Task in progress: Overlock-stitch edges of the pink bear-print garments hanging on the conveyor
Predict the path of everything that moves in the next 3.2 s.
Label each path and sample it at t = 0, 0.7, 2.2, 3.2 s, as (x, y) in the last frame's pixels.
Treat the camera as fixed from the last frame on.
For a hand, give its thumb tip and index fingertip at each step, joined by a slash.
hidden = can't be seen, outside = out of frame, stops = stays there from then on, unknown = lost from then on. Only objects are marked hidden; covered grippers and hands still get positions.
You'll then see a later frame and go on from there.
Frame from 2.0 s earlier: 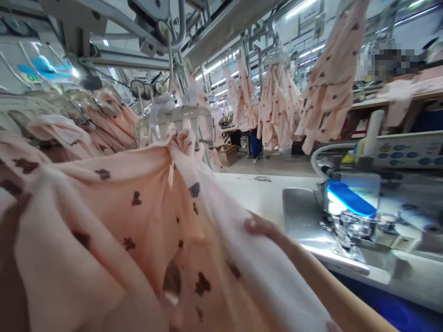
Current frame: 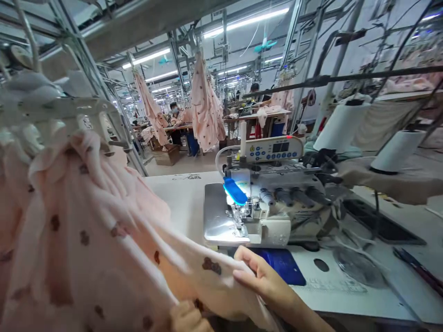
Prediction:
pink bear-print garment: (121, 254) (142, 239) (160, 234) (158, 249)
left hand: (209, 311)/(208, 322) (218, 240)/(226, 232) (241, 272)/(251, 263) (250, 301)/(254, 299)
right hand: (234, 268)/(242, 270) (245, 257)/(249, 233) (253, 266)/(252, 251) (268, 297)/(262, 300)

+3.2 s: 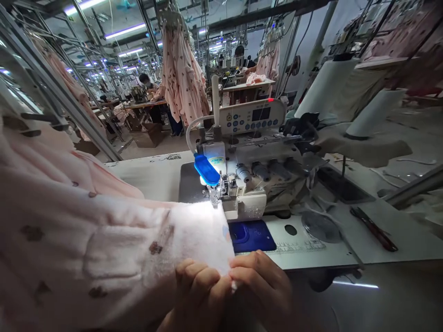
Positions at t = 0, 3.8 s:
right hand: (238, 278)/(232, 282) outside

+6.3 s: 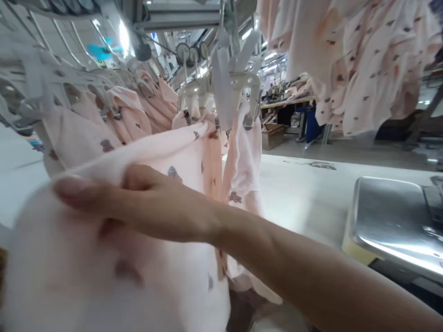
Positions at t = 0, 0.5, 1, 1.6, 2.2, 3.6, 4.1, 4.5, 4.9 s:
pink bear-print garment: hidden hidden (251, 222) (267, 203) (280, 206) (361, 192) (311, 204) (304, 205) (302, 207)

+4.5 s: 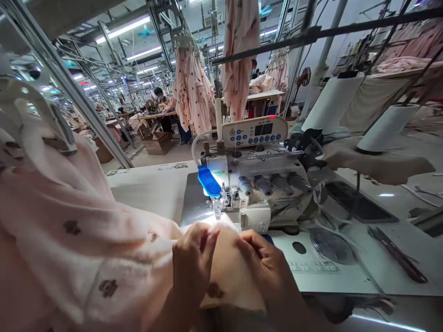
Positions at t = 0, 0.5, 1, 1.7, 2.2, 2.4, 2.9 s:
pink bear-print garment: (114, 254) (124, 249) (127, 245) (123, 244) (123, 253) (121, 255) (123, 257)
left hand: (212, 228)/(211, 242) (201, 216)/(201, 225) (205, 219)/(204, 230) (206, 210)/(207, 209) (210, 274)/(221, 270) (218, 290)/(226, 279) (215, 303)/(223, 291)
right hand: (233, 234)/(229, 245) (220, 238)/(223, 237) (224, 243)/(216, 244) (224, 228)/(223, 219) (223, 262)/(225, 273) (226, 292)/(234, 310) (244, 296)/(232, 282)

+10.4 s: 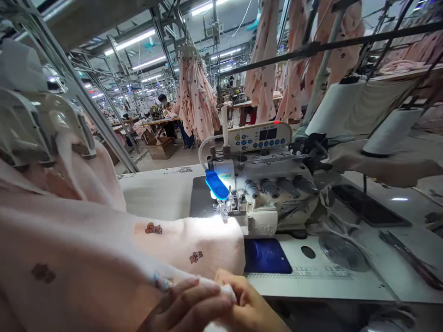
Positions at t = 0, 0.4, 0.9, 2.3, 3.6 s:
pink bear-print garment: (114, 258) (115, 263) (127, 255) (138, 260) (141, 264)
left hand: (216, 322)/(226, 288) (216, 238)/(216, 250) (209, 226)/(206, 240) (225, 285)/(233, 264) (216, 275)/(231, 253)
right hand: (216, 298)/(220, 307) (239, 253)/(233, 261) (235, 248)/(234, 243) (226, 272)/(230, 287) (251, 278)/(239, 276)

